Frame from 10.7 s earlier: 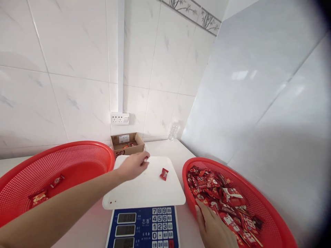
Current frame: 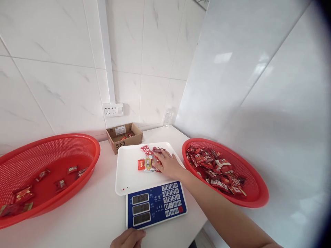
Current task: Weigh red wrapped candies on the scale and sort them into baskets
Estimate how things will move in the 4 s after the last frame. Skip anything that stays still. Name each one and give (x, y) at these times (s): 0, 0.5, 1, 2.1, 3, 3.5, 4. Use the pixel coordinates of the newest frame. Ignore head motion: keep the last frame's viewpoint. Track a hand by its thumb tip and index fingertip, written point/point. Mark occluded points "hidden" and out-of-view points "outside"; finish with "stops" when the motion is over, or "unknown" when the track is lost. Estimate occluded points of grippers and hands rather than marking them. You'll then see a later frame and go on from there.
right hand: (152, 163)/(153, 153) (186, 177)/(182, 171) (194, 199)/(190, 198) (194, 199)/(191, 198) (196, 197)/(194, 197) (193, 195)/(191, 197) (193, 199)/(189, 198)

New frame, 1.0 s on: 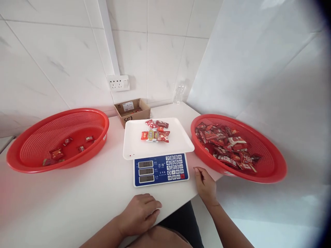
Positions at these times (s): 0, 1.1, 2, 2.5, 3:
left hand: (157, 210)/(162, 209) (152, 209)/(159, 206) (153, 205)/(159, 204) (149, 187)/(155, 188) (166, 127)/(163, 119)

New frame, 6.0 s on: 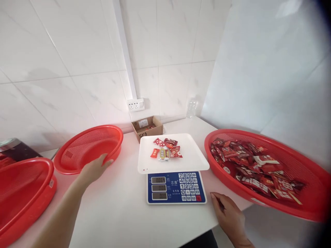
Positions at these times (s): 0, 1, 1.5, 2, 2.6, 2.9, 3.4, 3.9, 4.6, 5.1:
small orange-red candy: (155, 153) (154, 150) hidden hidden hidden hidden (118, 164) (118, 164) hidden hidden
white and yellow candy packet: (164, 154) (164, 154) (164, 154) (156, 153) (143, 157) (136, 158) (125, 161) (125, 161) (125, 161) hidden
red polka-dot candy packet: (159, 143) (159, 143) (159, 143) (159, 143) (162, 144) (161, 144) hidden hidden hidden (98, 173)
red and white candy packet: (175, 152) (175, 152) (175, 152) (175, 152) (175, 152) (175, 152) (190, 151) (193, 152) (133, 147) hidden
right hand: (212, 195)/(210, 194) (210, 184)/(208, 182) stops

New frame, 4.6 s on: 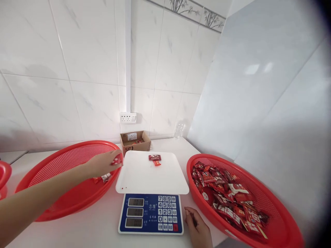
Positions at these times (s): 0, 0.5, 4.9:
red and white candy packet: (117, 161) hidden (91, 180)
left hand: (121, 163)/(123, 154) (158, 172)/(160, 159) unknown

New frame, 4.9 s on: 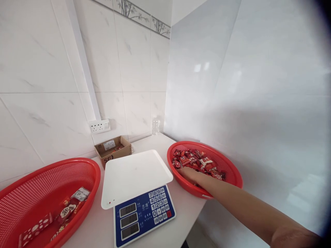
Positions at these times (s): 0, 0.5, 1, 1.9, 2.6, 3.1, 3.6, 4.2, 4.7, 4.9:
dark red patterned candy: hidden hidden (161, 167) (123, 171) (125, 170) (124, 173) (126, 169) (124, 171) stops
small orange-red candy: hidden hidden hidden hidden (146, 166) (137, 171) stops
flat red candy packet: hidden hidden hidden hidden hidden (156, 175) (157, 175) (150, 167) (147, 175) (147, 175)
red candy with black lettering: hidden hidden hidden (149, 164) (154, 165) (157, 166) (159, 166) (154, 174) (155, 188) outside

